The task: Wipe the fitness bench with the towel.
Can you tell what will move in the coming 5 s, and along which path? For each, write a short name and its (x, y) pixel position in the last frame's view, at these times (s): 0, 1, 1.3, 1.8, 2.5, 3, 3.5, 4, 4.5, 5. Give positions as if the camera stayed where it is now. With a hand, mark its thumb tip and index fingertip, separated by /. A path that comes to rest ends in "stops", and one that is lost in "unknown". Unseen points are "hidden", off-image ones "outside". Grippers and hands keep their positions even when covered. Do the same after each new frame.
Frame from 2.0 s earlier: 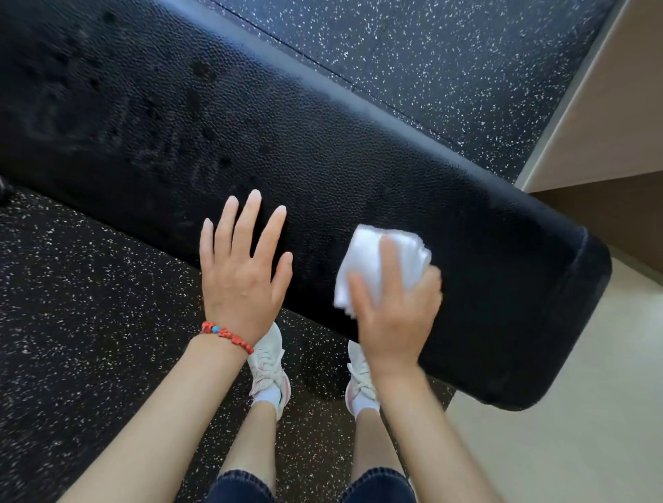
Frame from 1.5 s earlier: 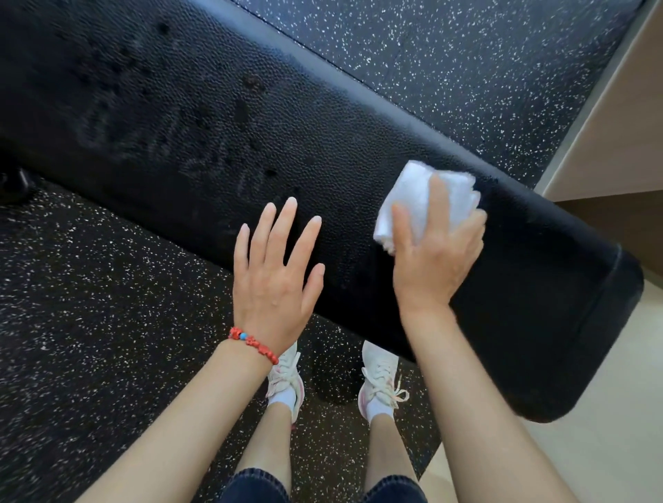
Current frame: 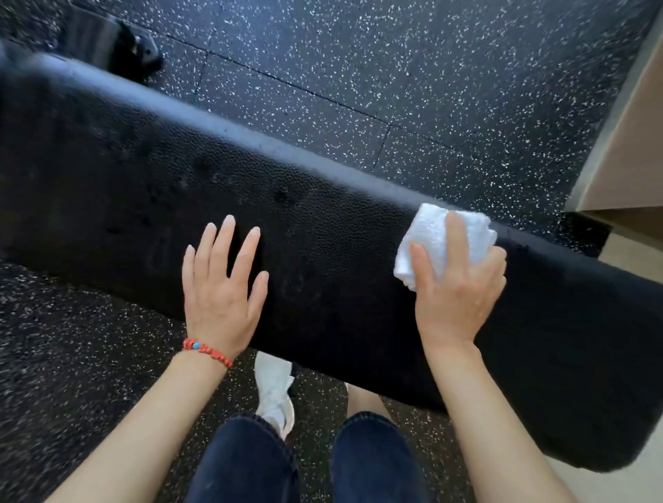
folded white towel: (443, 246) (261, 178) (343, 222) (347, 280) (349, 330) (291, 324) (147, 267) (122, 230) (103, 184) (65, 128)
left hand: (260, 266)/(249, 229) (170, 227)/(175, 190) (169, 231)/(175, 192) (174, 254)/(177, 215) (163, 279)/(167, 240) (104, 263)/(103, 224) (62, 250)/(69, 211) (46, 215)/(49, 177) (22, 178)/(23, 137) outside/(0, 120)
right hand: (414, 241)/(448, 222) (237, 170)/(273, 156) (316, 205)/(357, 196) (318, 263)/(357, 251) (325, 313)/(364, 303) (264, 307)/(305, 296) (122, 258)/(165, 242) (97, 217)/(141, 200) (76, 174)/(122, 158) (36, 116)/(81, 107)

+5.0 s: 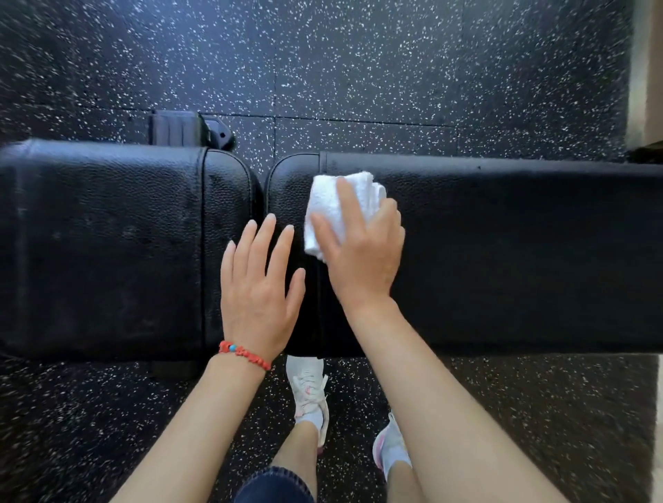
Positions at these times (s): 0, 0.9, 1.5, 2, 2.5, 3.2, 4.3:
folded white towel: (343, 214) (334, 305) (301, 260) (283, 253) (227, 281) (162, 321) (75, 219)
left hand: (295, 263)/(282, 227) (238, 291)/(220, 257) (227, 325)/(202, 292) (208, 331)/(189, 297) (141, 309)/(121, 273) (77, 327)/(56, 294) (27, 330)/(9, 296)
right hand: (322, 211)/(347, 190) (307, 305)/(330, 277) (275, 271)/(297, 239) (256, 258)/(281, 228) (197, 285)/(230, 252) (128, 328)/(165, 294) (41, 227)/(73, 189)

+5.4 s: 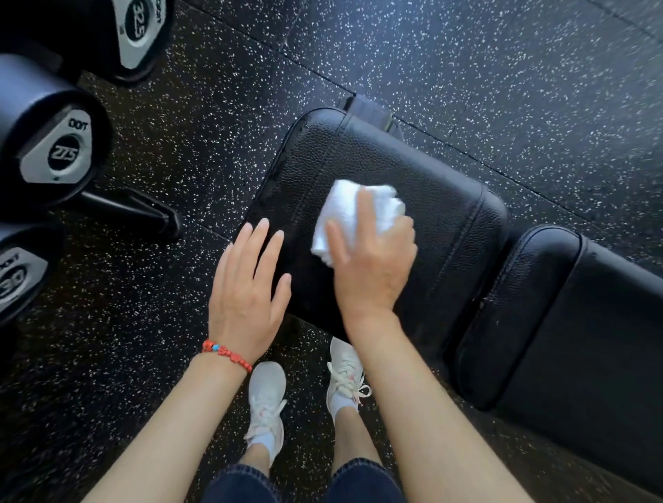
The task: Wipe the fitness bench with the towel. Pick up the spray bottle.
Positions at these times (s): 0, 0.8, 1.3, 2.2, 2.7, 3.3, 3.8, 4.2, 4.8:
folded white towel: (357, 221) (387, 346) outside hidden hidden hidden hidden hidden hidden
left hand: (282, 268)/(273, 230) (239, 352)/(239, 309) outside unknown
right hand: (333, 221)/(365, 201) (363, 334)/(400, 310) outside unknown

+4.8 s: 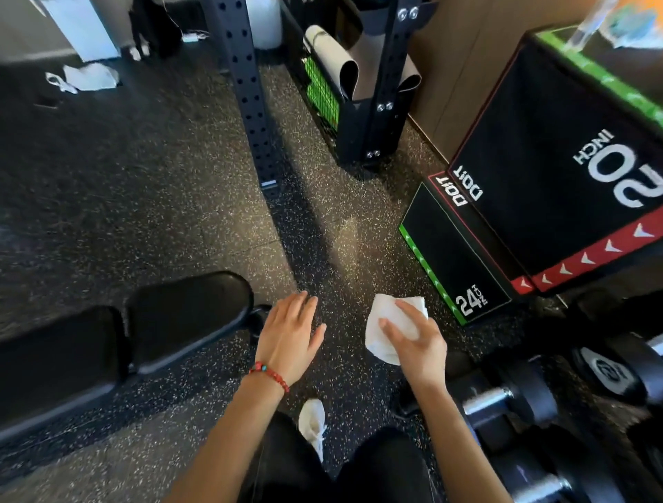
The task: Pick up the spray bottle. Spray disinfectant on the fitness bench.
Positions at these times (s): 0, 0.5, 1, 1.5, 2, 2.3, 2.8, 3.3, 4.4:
folded white towel: (396, 328) (401, 212) (416, 141) (443, 106) (506, 98) (558, 75) (608, 55) (614, 52) (543, 50)
small clear spray bottle: (590, 25) (590, 25) (590, 25) (590, 25) (590, 25) (590, 25) (590, 25) (600, 20) (498, 62)
left hand: (318, 329)/(308, 304) (344, 204)/(335, 188) (372, 131)/(365, 120) (408, 86)/(409, 78) (466, 81)/(471, 71) (510, 64)/(517, 52) (590, 12)/(591, 2) (620, 2)/(610, 8) (516, 13)/(510, 50)
right hand: (382, 319)/(394, 301) (389, 204)/(400, 193) (406, 135)/(414, 129) (439, 99)/(449, 96) (503, 93)/(517, 88) (555, 70)/(570, 63) (603, 52)/(624, 41) (610, 50)/(629, 40) (535, 48)/(546, 36)

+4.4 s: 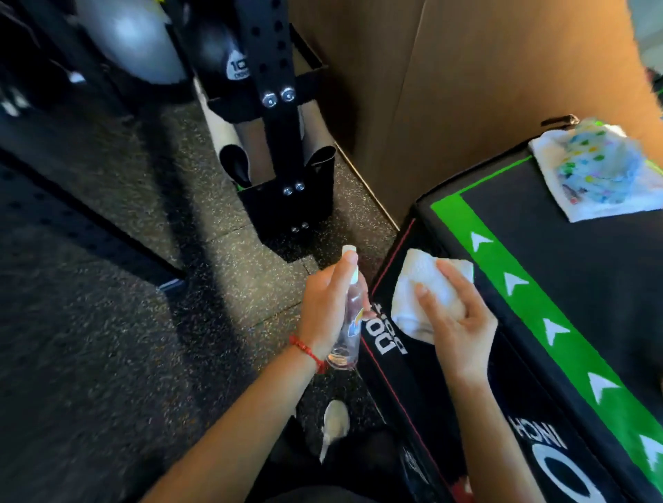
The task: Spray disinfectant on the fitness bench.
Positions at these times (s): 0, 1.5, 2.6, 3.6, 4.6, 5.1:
folded white towel: (430, 295) outside outside outside hidden hidden
small clear spray bottle: (348, 313) outside outside outside outside hidden
left hand: (359, 250)/(367, 295) outside outside outside unknown
right hand: (417, 285)/(435, 266) outside outside outside unknown

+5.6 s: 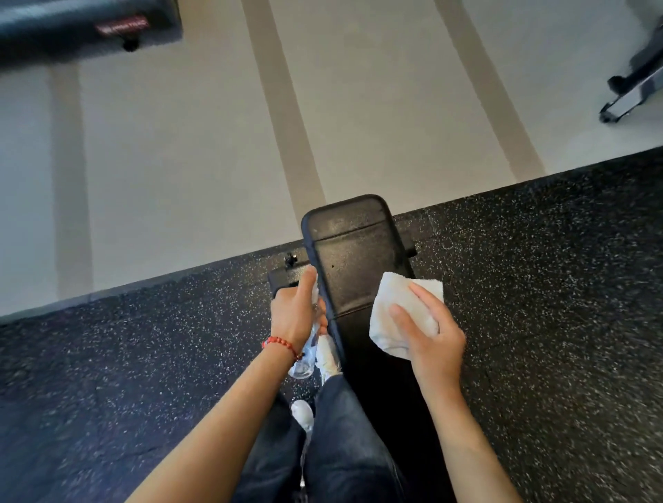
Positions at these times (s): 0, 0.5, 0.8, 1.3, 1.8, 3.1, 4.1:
folded white towel: (405, 314) (274, 262) (112, 249) outside outside outside outside
small clear spray bottle: (308, 330) (186, 312) (37, 320) outside outside outside outside
left hand: (314, 264)/(326, 305) (168, 248)/(200, 289) (12, 257)/(48, 296) outside outside outside outside
right hand: (389, 306)/(404, 287) (259, 262)/(265, 237) (99, 250)/(95, 223) outside outside outside outside

